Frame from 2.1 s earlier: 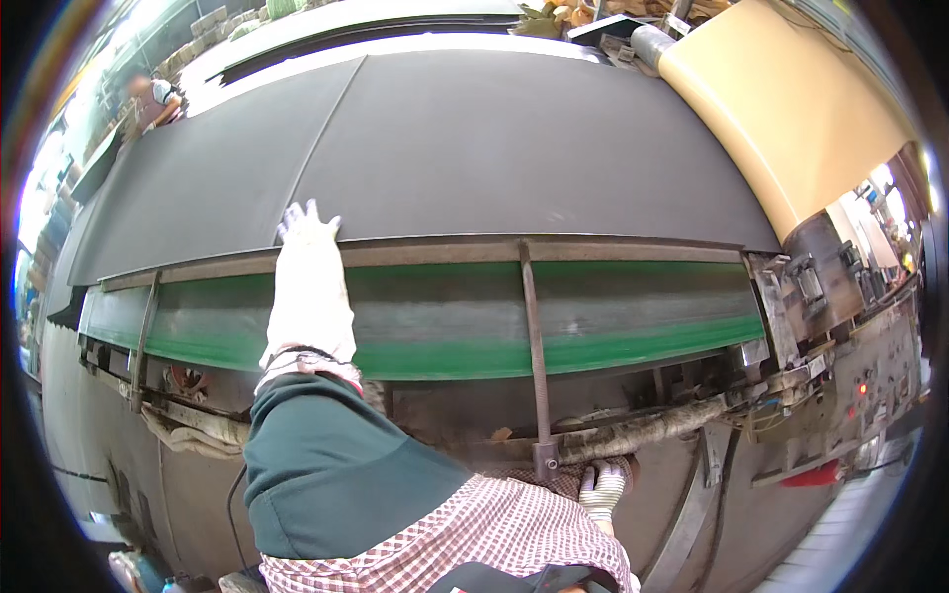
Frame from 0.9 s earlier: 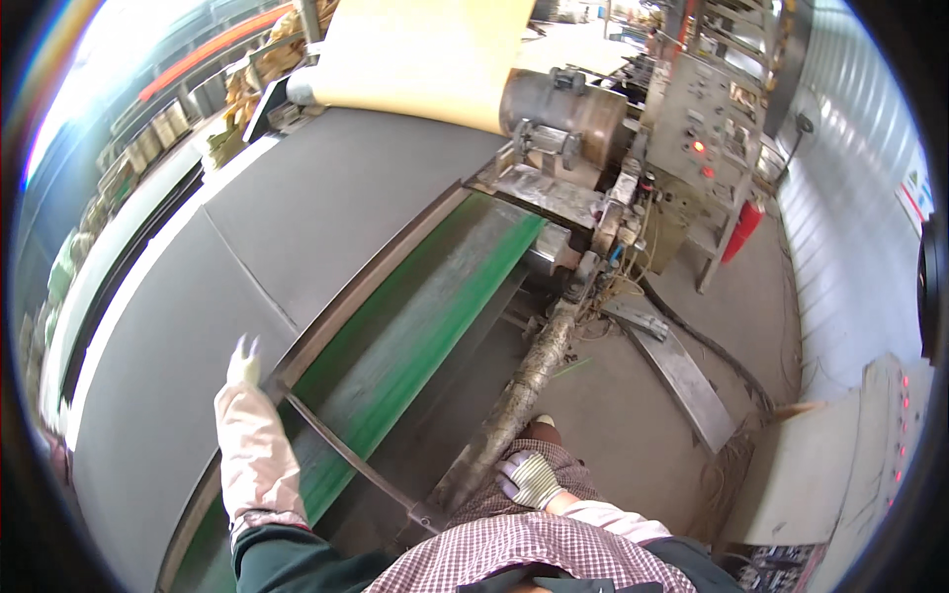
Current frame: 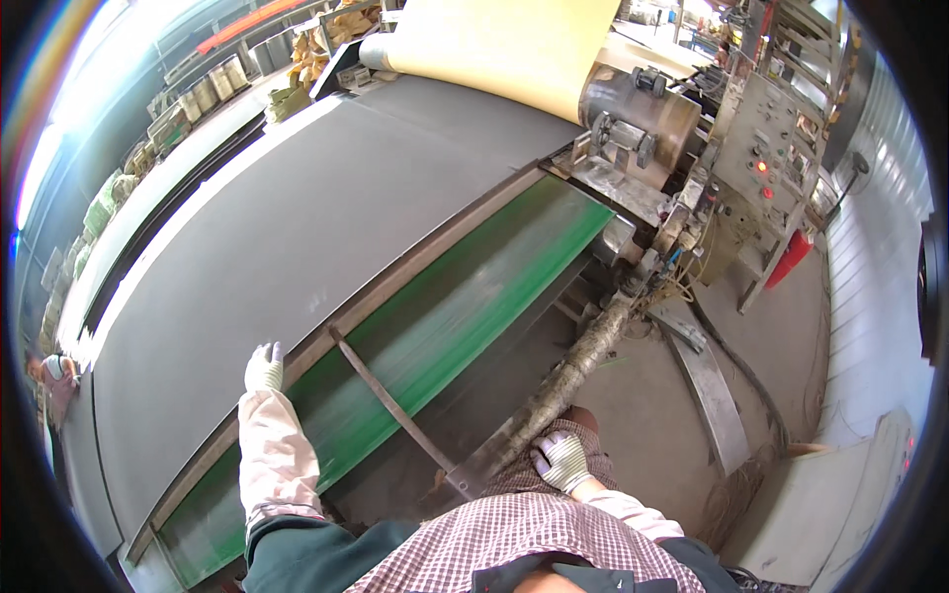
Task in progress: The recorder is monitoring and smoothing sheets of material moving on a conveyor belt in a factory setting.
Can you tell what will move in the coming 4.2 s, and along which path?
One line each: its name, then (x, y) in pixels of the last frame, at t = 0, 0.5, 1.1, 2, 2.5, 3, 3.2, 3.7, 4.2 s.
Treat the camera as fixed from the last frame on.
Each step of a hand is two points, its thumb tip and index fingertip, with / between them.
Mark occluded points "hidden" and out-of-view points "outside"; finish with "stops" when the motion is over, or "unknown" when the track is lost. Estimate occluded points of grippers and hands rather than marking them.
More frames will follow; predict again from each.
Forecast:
dark grey sheet: (259, 245) (297, 221) (319, 218) stops
dark grey sheet: (82, 460) (82, 460) (82, 460) (82, 460) (138, 388) (186, 346) (204, 326) (227, 280) (286, 233)
left hand: (276, 345)/(268, 346) (375, 274)/(355, 284) (384, 267)/(382, 260) (242, 370)/(219, 366) (287, 343)/(255, 347) (372, 266)/(336, 277) (372, 261)/(352, 251) (260, 363)/(251, 363) (354, 293)/(337, 304)

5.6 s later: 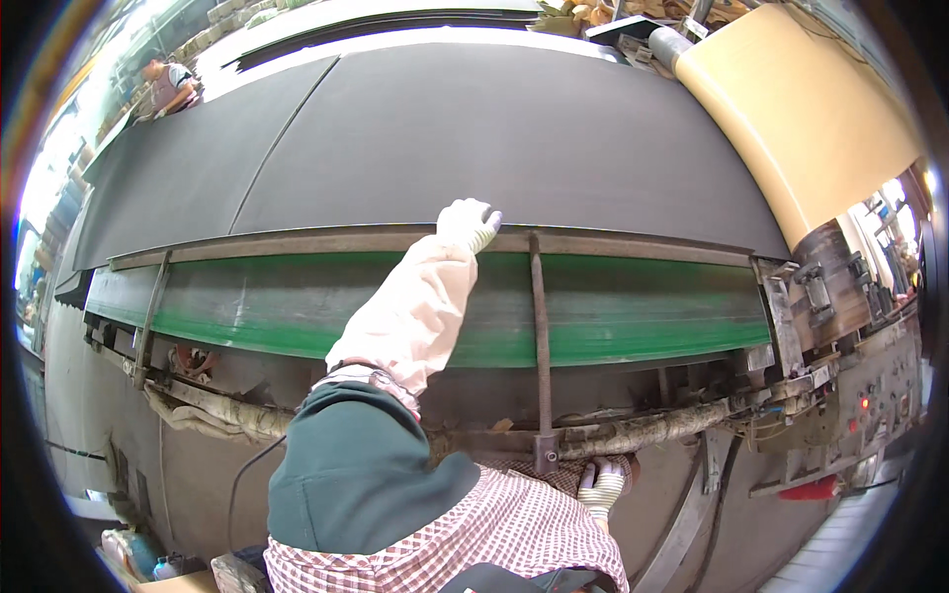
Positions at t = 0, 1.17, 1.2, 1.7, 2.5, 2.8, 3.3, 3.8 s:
dark grey sheet: (489, 141) (663, 166) (663, 166) (663, 166) (663, 166) (663, 166) hidden hidden
dark grey sheet: (178, 170) (359, 128) (373, 126) (409, 113) (518, 122) (565, 126) (591, 130) (556, 155)
left hand: (493, 215)/(479, 213) (533, 208)/(489, 199) (539, 208)/(494, 201) (484, 196)/(466, 172) (546, 220)/(515, 215) (618, 233)/(584, 220) (565, 213)/(561, 203) (442, 207)/(431, 212)

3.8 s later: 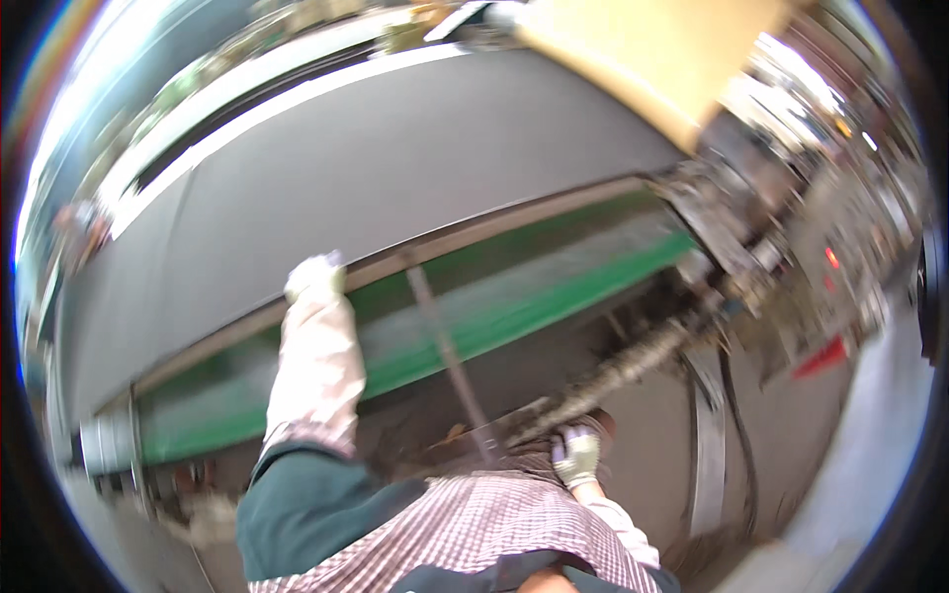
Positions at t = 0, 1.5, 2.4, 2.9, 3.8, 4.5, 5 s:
dark grey sheet: (400, 170) (686, 126) (686, 126) (686, 126) hidden hidden hidden
dark grey sheet: (111, 304) (223, 223) (331, 166) (398, 150) (398, 165) stops
dark grey sheet: hidden hidden hidden hidden (124, 298) (124, 298) (173, 254)
left hand: (329, 257)/(324, 266) (419, 227)/(391, 225) (334, 260)/(325, 258) (462, 225)/(439, 220) (292, 289)/(291, 267) (307, 260)/(287, 248) (313, 271)/(298, 259)

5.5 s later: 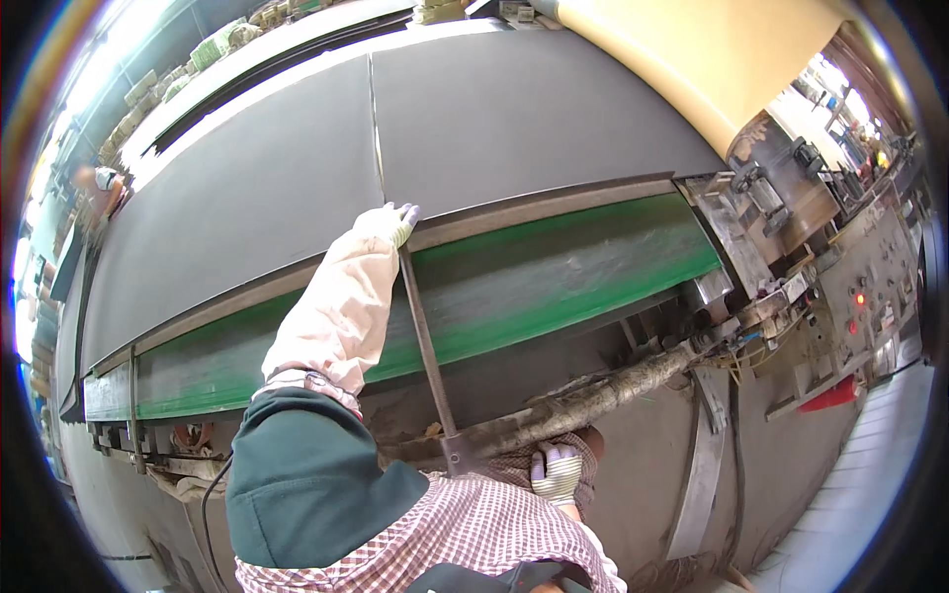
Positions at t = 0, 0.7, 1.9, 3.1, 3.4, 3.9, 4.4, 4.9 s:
dark grey sheet: (230, 208) (296, 175) (449, 119) (601, 107) stops
dark grey sheet: hidden (80, 301) (80, 301) (80, 301) (155, 241) (209, 206) (266, 175) (333, 145)
left hand: (411, 214)/(408, 207) (393, 206)/(381, 194) (481, 203)/(473, 188) (259, 258)/(240, 250) (288, 255)/(273, 244) (401, 212)/(373, 215) (429, 195)/(415, 178) (333, 238)/(322, 240)

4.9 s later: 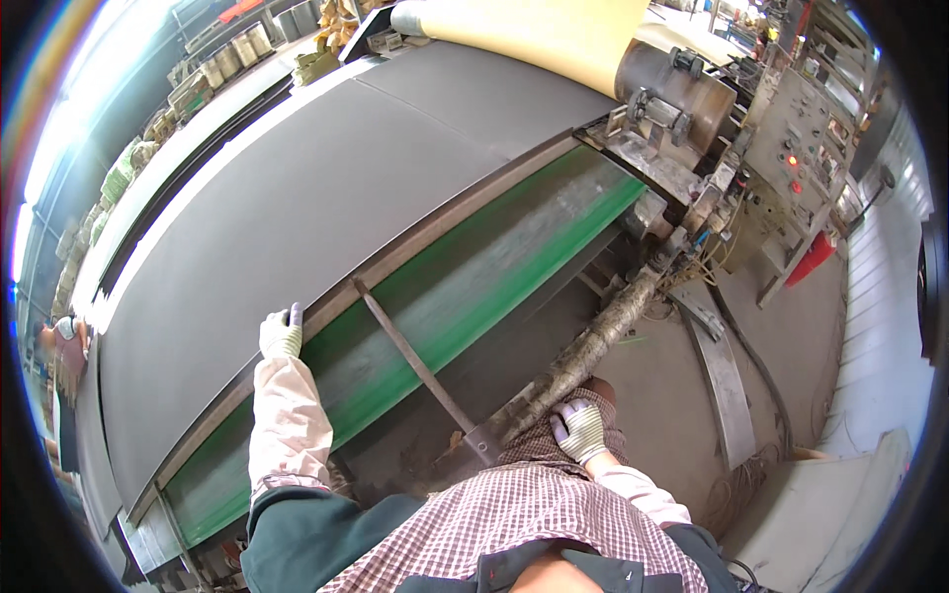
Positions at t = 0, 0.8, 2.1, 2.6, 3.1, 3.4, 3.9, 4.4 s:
dark grey sheet: (267, 222) (312, 182) (414, 121) stops
dark grey sheet: (92, 445) (92, 445) (92, 445) (130, 367) (184, 300) (215, 277) (247, 240) (306, 181)
left hand: (296, 307)/(287, 314) (393, 228)/(377, 237) (284, 301)/(270, 298) (278, 327)/(261, 321) (361, 251)/(346, 257) (419, 213)/(403, 217) (249, 333)/(239, 341) (332, 273)/(318, 278)

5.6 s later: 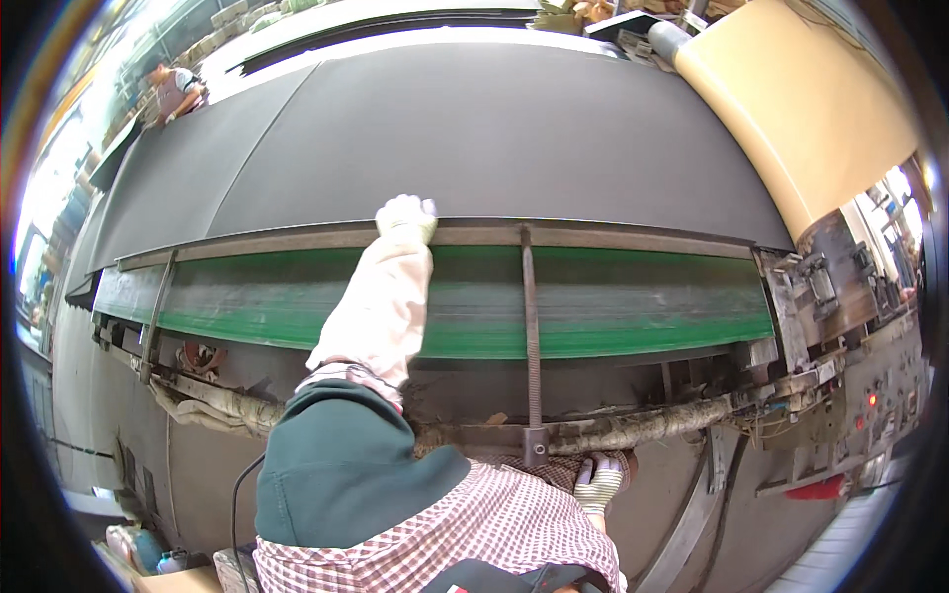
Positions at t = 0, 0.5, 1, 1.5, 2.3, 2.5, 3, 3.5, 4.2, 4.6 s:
dark grey sheet: (474, 133) (741, 170) (741, 170) (741, 170) (741, 170) (741, 170) (741, 170) hidden hidden hidden
dark grey sheet: (178, 170) (178, 170) (287, 135) (453, 126) (445, 122) (487, 120) (576, 135) (559, 123) (463, 136) (522, 134)
left hand: (427, 200)/(416, 209) (406, 199)/(387, 178) (413, 206)/(393, 192) (557, 224)/(519, 200) (396, 191)/(382, 186) (444, 204)/(429, 197) (578, 221)/(552, 213) (557, 206)/(550, 195) (478, 206)/(465, 212) (341, 204)/(323, 193)

